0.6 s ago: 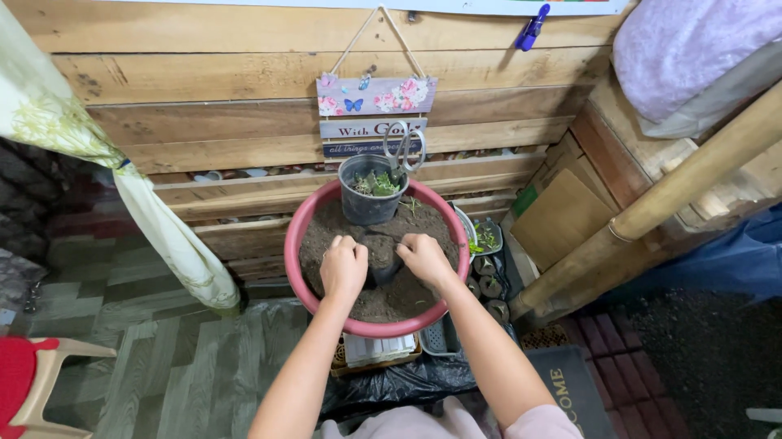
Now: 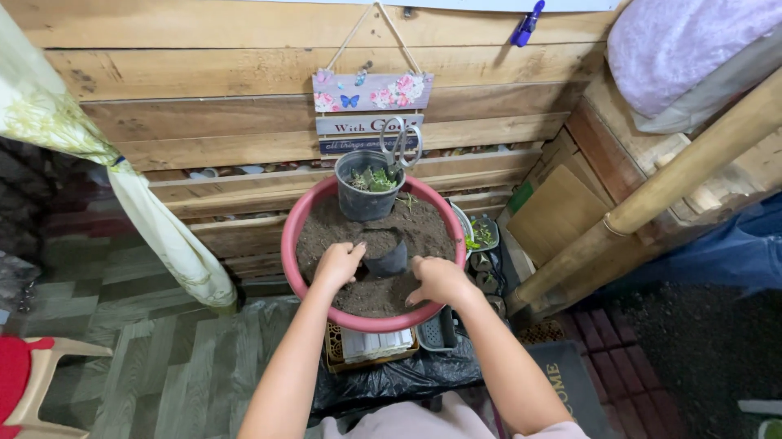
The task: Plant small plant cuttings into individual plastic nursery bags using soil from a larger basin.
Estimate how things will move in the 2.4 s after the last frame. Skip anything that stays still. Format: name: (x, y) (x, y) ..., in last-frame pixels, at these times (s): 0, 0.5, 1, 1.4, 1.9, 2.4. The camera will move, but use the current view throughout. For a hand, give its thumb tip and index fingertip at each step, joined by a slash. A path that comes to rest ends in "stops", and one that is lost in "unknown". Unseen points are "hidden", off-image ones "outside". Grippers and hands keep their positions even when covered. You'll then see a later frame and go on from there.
soil-filled black plastic nursery bag: (384, 251) (371, 230) (361, 230) (380, 250) stops
left hand: (364, 242)/(356, 260) (347, 223)/(353, 224) (336, 225)/(343, 222) (357, 247)/(360, 245) (358, 238)/(353, 249) (356, 243)/(349, 252)
right hand: (408, 295)/(420, 274) (406, 257)/(407, 242) (365, 300)/(363, 279) (415, 262)/(408, 249) (382, 220)/(382, 212) (395, 232)/(402, 235)

